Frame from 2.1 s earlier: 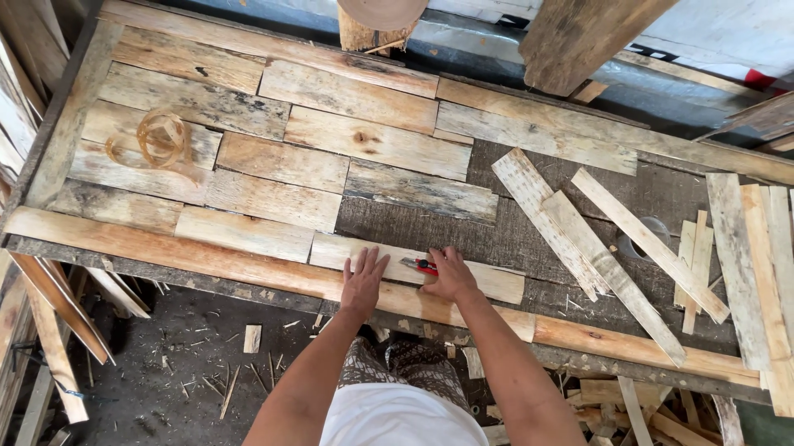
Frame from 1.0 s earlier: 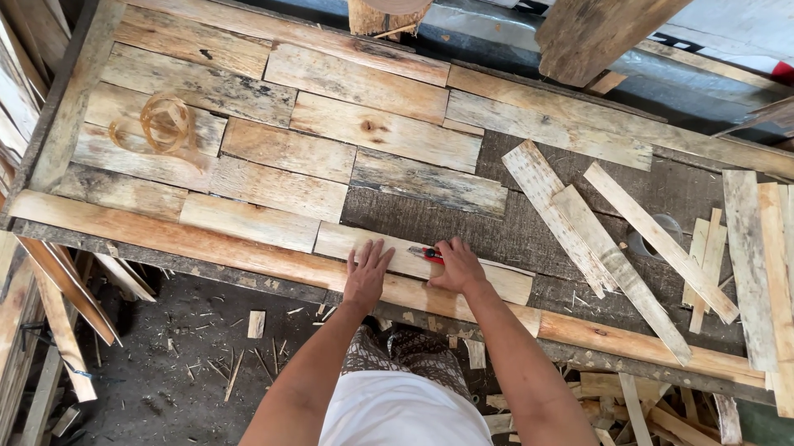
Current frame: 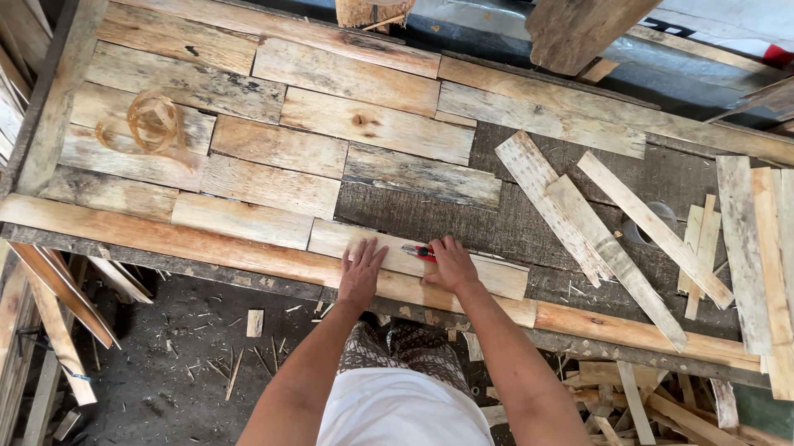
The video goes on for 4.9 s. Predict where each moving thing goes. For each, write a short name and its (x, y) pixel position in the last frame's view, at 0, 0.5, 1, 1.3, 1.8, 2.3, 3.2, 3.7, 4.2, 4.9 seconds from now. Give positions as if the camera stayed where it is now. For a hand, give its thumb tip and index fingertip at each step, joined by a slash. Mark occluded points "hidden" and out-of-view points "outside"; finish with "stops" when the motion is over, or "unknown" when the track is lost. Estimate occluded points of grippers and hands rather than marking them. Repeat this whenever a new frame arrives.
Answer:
red utility knife: (423, 251) (425, 254) (432, 265) (459, 271) (470, 270) (527, 274) (530, 295) (526, 299) (525, 298) (532, 300)
left hand: (369, 272)/(384, 245) (370, 272)/(383, 247) (397, 268)/(383, 248) (397, 270)/(383, 248) (436, 272)/(393, 241) (439, 273)/(413, 238) (479, 278)/(440, 239) stops
right hand: (422, 286)/(432, 245) (425, 281)/(431, 241) (427, 277)/(444, 259) (453, 285)/(467, 272) (465, 282)/(477, 274) (508, 284)/(524, 281) (537, 302)/(530, 287) (535, 305)/(526, 291) (535, 304)/(525, 291) (541, 303)/(532, 292)

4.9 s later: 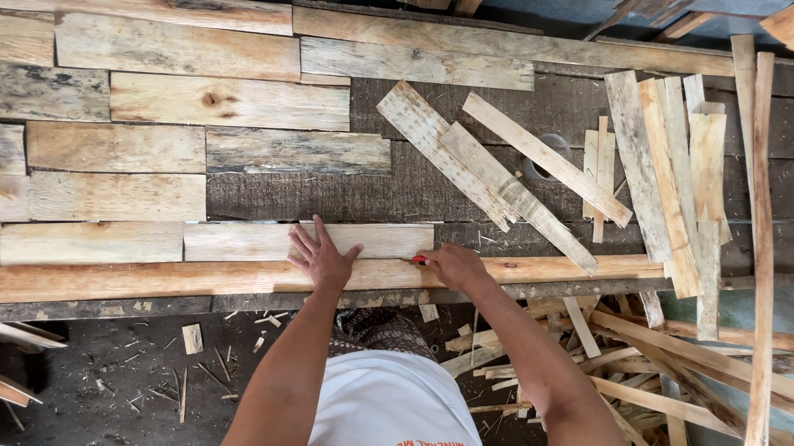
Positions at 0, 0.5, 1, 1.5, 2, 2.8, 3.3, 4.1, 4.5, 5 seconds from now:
red utility knife: (421, 260) (442, 260) (457, 248) (422, 268) (390, 230) (383, 228) (383, 230) (391, 230) (388, 233) (399, 236)
left hand: (363, 249)/(314, 215) (362, 249)/(314, 216) (362, 250)/(314, 215) (360, 249)/(313, 216) (356, 245)/(306, 214) (280, 249)/(202, 229) (270, 248)/(198, 225) (269, 247)/(197, 224) (270, 248)/(201, 225) (281, 256)/(237, 227)
right hand: (429, 261)/(420, 252) (449, 264)/(443, 255) (448, 265)/(460, 258) (418, 275)/(428, 275) (383, 240)/(393, 235) (369, 245)/(388, 240) (369, 240)/(388, 241) (372, 241)/(397, 240) (372, 244)/(397, 241) (387, 254)/(405, 245)

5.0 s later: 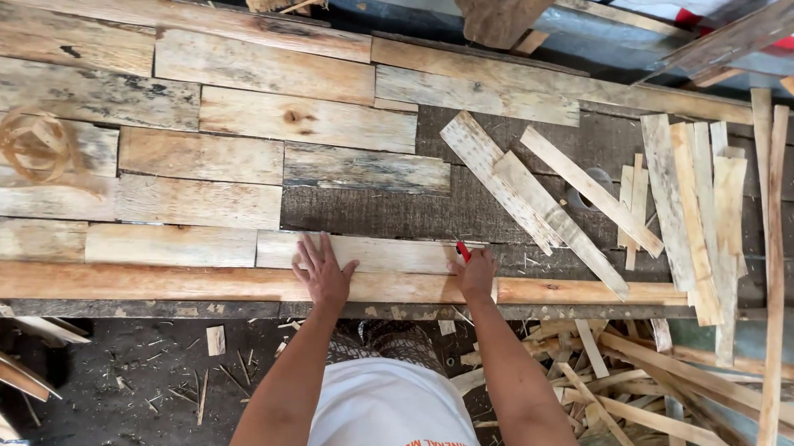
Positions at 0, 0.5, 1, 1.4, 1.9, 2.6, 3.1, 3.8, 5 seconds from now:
red utility knife: (463, 250) (465, 249) (450, 248) (488, 226) (525, 194) (522, 173) (493, 169) (379, 189) (394, 189)
brown-speckled wide wood slat: (502, 181) (502, 181) (502, 181) (502, 181) (500, 184) (500, 181) (471, 173) (376, 212) (374, 217)
left hand: (358, 262)/(321, 232) (401, 269)/(342, 240) (409, 269)/(348, 239) (406, 270)/(346, 239) (406, 269)/(347, 239) (405, 266)/(345, 237) (398, 262)/(339, 236) stops
right hand: (451, 266)/(468, 259) (448, 265)/(466, 258) (436, 263)/(449, 261) (480, 229)/(488, 227) (528, 202)/(538, 181) (516, 182)/(527, 175) (489, 177)/(497, 167) (379, 195)/(384, 187) (392, 198)/(399, 192)

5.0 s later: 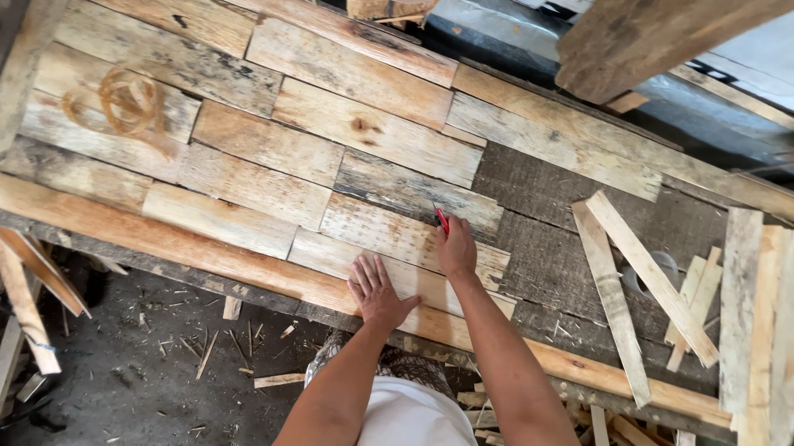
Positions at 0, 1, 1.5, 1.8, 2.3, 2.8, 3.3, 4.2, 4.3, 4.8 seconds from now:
red utility knife: (443, 221) (447, 233) (444, 234) (473, 228) (471, 230) (475, 238) (466, 277) (457, 291) (451, 286) (450, 285)
left hand: (422, 298)/(372, 255) (423, 303)/(378, 254) (425, 302)/(379, 254) (428, 304)/(381, 255) (425, 299)/(379, 251) (425, 300)/(380, 252) (425, 306)/(380, 256) (428, 307)/(389, 261) (428, 307)/(390, 261) (428, 310)/(405, 263)
right hand: (438, 229)/(447, 225) (451, 243)/(454, 218) (448, 248)/(452, 219) (472, 240)/(484, 216) (471, 240)/(480, 219) (474, 244)/(484, 227) (466, 283)/(471, 270) (457, 303)/(463, 297) (452, 300)/(458, 292) (449, 297)/(463, 296)

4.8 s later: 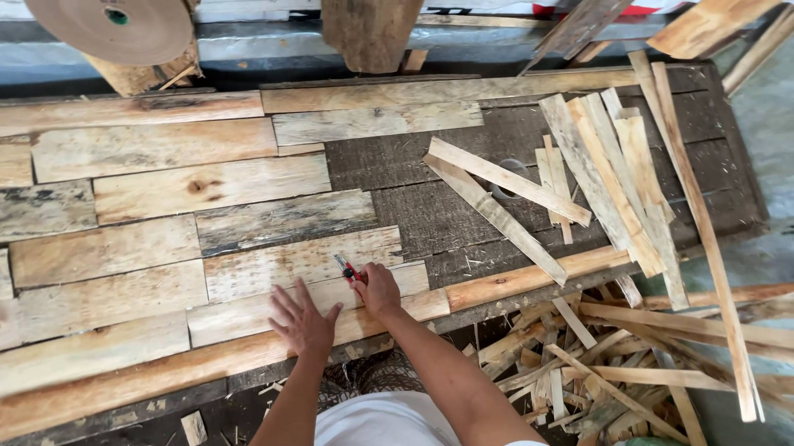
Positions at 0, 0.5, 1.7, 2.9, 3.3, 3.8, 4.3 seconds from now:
clear plastic cup: (509, 180) (509, 180) (509, 180) (497, 180) (489, 177) (427, 212) (386, 244)
left hand: (341, 305)/(296, 279) (343, 305)/(322, 271) (337, 293)/(317, 273) (341, 269)/(324, 255) (358, 259)/(340, 247) (379, 246)/(373, 256) (381, 251)/(373, 253)
right hand: (352, 284)/(363, 275) (355, 282)/(364, 279) (433, 234)/(433, 227) (504, 198)/(513, 188) (502, 183)/(506, 186) (454, 224)/(457, 220) (422, 257)/(422, 249)

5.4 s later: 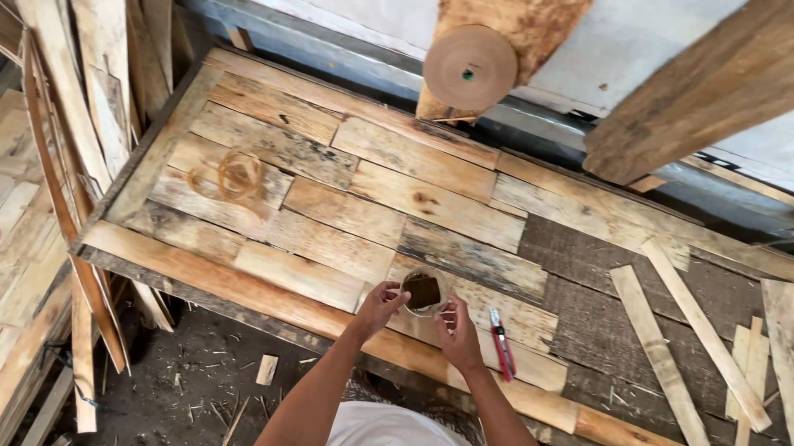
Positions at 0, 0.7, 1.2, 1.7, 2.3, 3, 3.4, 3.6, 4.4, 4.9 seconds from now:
clear plastic cup: (422, 292) (401, 291) (385, 279) (339, 231) (339, 206) (316, 188) (316, 188) (316, 188) (316, 188) (319, 174)
curled brown tape strip: (233, 177) (233, 177) (233, 177) (233, 177) (248, 186) (331, 252) (354, 263) (353, 261) (391, 255) (393, 247)
left hand: (408, 294)/(402, 288) (385, 297)/(384, 291) (372, 287)/(365, 280) (297, 235)/(297, 234) (258, 216)/(258, 205) (289, 236)/(285, 234) (274, 224)/(274, 225) (263, 209)/(258, 209) (275, 209)/(278, 199) (276, 214)/(281, 210)
right hand: (434, 317)/(441, 298) (419, 302)/(424, 284) (404, 292)/(409, 272) (358, 246)/(365, 232) (356, 228)/(368, 229) (383, 252)/(372, 255) (420, 265)/(455, 270) (409, 267)/(448, 273) (352, 228)/(375, 223) (352, 210)/(361, 207)

